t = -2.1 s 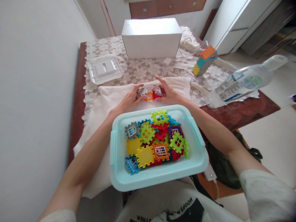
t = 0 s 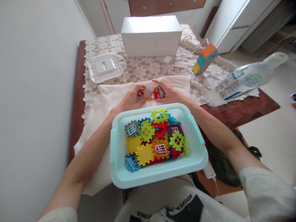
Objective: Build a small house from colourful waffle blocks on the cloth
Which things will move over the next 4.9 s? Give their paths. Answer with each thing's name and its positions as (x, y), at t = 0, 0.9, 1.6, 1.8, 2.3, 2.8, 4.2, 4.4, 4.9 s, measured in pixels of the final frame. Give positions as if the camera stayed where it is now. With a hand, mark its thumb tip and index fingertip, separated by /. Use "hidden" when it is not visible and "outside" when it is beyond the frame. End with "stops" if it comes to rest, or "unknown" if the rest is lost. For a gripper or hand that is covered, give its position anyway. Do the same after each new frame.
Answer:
left hand: (146, 102)/(147, 90) (147, 102)/(147, 88) (148, 102)/(146, 92) (146, 101)/(145, 94) (146, 100)/(145, 95) (144, 100)/(146, 96) (145, 101)/(148, 93) (145, 101)/(148, 93) (151, 100)/(152, 89)
right hand: (158, 100)/(150, 81) (156, 101)/(149, 81) (156, 101)/(149, 82) (158, 101)/(149, 83) (156, 103)/(149, 84) (156, 102)/(148, 84) (153, 104)/(148, 91) (152, 103)/(149, 90) (152, 100)/(153, 91)

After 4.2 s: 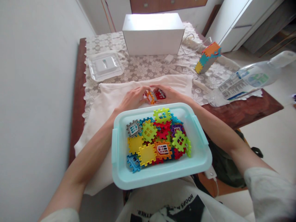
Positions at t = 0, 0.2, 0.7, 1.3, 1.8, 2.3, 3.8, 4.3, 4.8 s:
left hand: (146, 101)/(150, 92) (146, 100)/(149, 92) (153, 99)/(154, 88) (154, 95)/(153, 90) (153, 93)/(150, 92) (151, 93)/(149, 91) (150, 93)/(147, 91) (150, 93)/(147, 91) (153, 92)/(149, 89)
right hand: (154, 104)/(150, 91) (154, 103)/(151, 89) (154, 100)/(154, 90) (154, 100)/(151, 92) (155, 102)/(151, 87) (162, 100)/(161, 93) (158, 99)/(156, 91) (158, 99)/(155, 91) (155, 100)/(149, 90)

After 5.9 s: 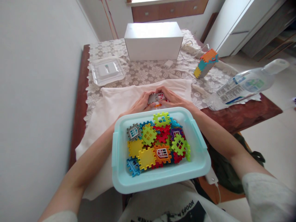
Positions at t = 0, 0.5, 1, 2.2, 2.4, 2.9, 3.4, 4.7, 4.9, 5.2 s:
grey, orange and red waffle block assembly: (157, 98) (156, 98) (157, 98) (151, 93) (152, 94) (152, 94) (152, 93) (157, 98) stops
left hand: (157, 106)/(156, 94) (156, 107)/(156, 95) (156, 105)/(157, 94) (153, 104)/(150, 89) (154, 104)/(151, 91) (154, 103)/(150, 88) (153, 102)/(148, 86) (154, 103)/(148, 95) stops
right hand: (158, 102)/(155, 95) (158, 103)/(155, 95) (158, 102)/(155, 95) (157, 102)/(153, 88) (154, 103)/(153, 90) (153, 101)/(154, 87) (155, 101)/(155, 87) (154, 103)/(151, 97) stops

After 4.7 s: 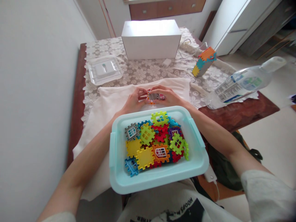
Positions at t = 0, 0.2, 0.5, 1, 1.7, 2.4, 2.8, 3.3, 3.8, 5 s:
left hand: (152, 102)/(146, 94) (152, 103)/(147, 94) (151, 102)/(148, 93) (152, 102)/(149, 93) (152, 102)/(148, 93) (152, 103)/(150, 91) (152, 102)/(150, 90) (153, 104)/(151, 90) (153, 103)/(151, 92) (148, 104)/(144, 92)
right hand: (152, 103)/(149, 96) (152, 102)/(148, 96) (152, 100)/(147, 95) (151, 102)/(145, 97) (154, 101)/(155, 93) (156, 101)/(153, 93) (154, 101)/(152, 92) (153, 102)/(150, 92) (152, 102)/(149, 92) (156, 100)/(156, 90)

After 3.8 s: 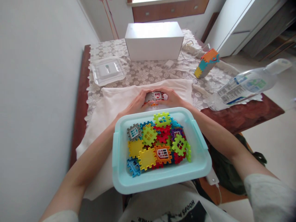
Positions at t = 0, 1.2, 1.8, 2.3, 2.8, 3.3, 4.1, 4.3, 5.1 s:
left hand: (155, 104)/(154, 93) (151, 105)/(146, 92) (152, 105)/(148, 91) (150, 103)/(150, 90) (150, 103)/(149, 91) (150, 101)/(150, 89) (150, 101)/(151, 87) stops
right hand: (154, 103)/(152, 93) (158, 101)/(158, 91) (157, 104)/(153, 89) (157, 103)/(153, 91) (156, 102)/(151, 87) stops

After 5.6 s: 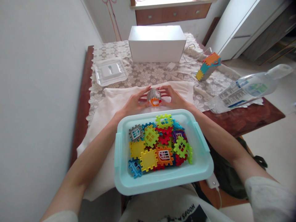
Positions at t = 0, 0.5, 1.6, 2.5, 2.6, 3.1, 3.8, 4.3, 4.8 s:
left hand: (153, 106)/(153, 87) (154, 105)/(152, 93) (152, 104)/(152, 92) (154, 100)/(156, 92) (153, 99)/(155, 91) (151, 99)/(155, 92) (151, 99)/(155, 92) (152, 98)/(155, 93) (153, 103)/(150, 89)
right hand: (158, 106)/(157, 91) (159, 102)/(160, 92) (158, 101)/(159, 92) (156, 105)/(157, 95) (156, 105)/(157, 95) (157, 104)/(158, 94) (158, 105)/(159, 98) (158, 104)/(160, 98) (158, 103)/(162, 97)

